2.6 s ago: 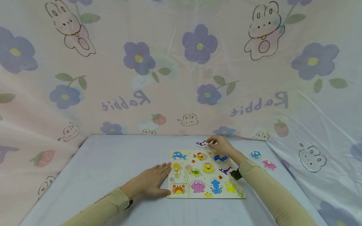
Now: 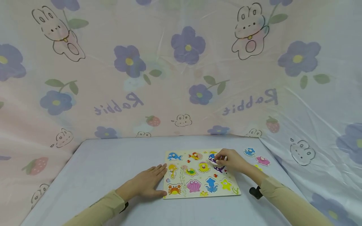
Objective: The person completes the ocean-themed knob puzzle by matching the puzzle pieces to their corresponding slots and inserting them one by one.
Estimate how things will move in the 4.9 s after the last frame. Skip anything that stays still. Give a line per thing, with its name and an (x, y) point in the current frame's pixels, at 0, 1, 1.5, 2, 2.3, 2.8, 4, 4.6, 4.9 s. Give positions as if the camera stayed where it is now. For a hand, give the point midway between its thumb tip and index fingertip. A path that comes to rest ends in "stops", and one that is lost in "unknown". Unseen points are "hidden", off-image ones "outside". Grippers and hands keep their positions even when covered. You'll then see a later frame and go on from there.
purple shark puzzle piece: (215, 162) (219, 169) stops
orange crab puzzle piece: (270, 182) (270, 182) (270, 182) (270, 182) (270, 182) (270, 182) (261, 177) (229, 172) (212, 174)
right hand: (217, 162) (223, 171) (223, 170) (238, 160) (252, 162) (270, 178) (263, 178) (230, 173) (212, 175)

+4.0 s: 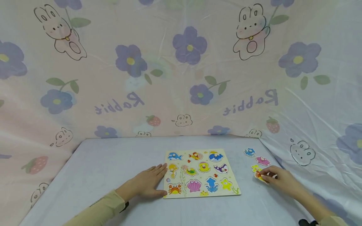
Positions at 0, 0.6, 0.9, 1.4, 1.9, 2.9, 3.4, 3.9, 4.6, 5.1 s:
orange crab puzzle piece: (262, 177) (229, 171) (213, 174) (191, 181) (176, 188) stops
right hand: (263, 178) (230, 173) (213, 175) (190, 183) (177, 188) (174, 190) (177, 186) (203, 167) (248, 156) (265, 157)

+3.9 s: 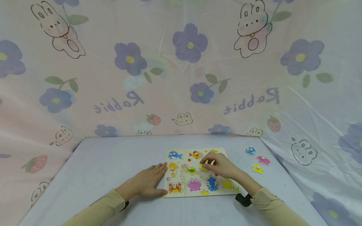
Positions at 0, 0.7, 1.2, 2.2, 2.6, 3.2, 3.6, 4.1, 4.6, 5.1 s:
pink shell puzzle piece: (264, 160) (264, 160) (264, 160) (263, 159) (262, 158) (241, 159) (223, 165) (204, 178) (195, 185) (194, 185)
right hand: (203, 167) (249, 155) (266, 156) (265, 159) (264, 157) (242, 158) (223, 165) (203, 177) (196, 184) (193, 185)

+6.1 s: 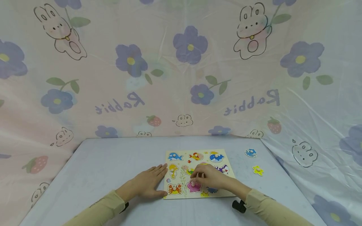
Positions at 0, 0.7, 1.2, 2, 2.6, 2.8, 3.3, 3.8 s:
blue squid puzzle piece: (251, 153) (251, 153) (250, 153) (249, 153) (249, 153) (247, 154) (234, 159) (223, 175)
right hand: (194, 181) (223, 155) (245, 150) (253, 152) (253, 151) (249, 152) (237, 158) (224, 172)

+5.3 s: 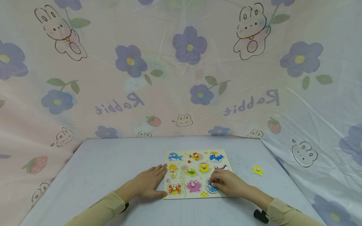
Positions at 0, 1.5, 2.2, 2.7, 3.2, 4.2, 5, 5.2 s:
yellow starfish puzzle piece: (258, 170) (258, 170) (258, 170) (257, 170) (256, 170) (236, 173) (227, 186) (227, 186)
right hand: (213, 187) (246, 169) (260, 169) (261, 170) (260, 171) (238, 174) (228, 186) (228, 186)

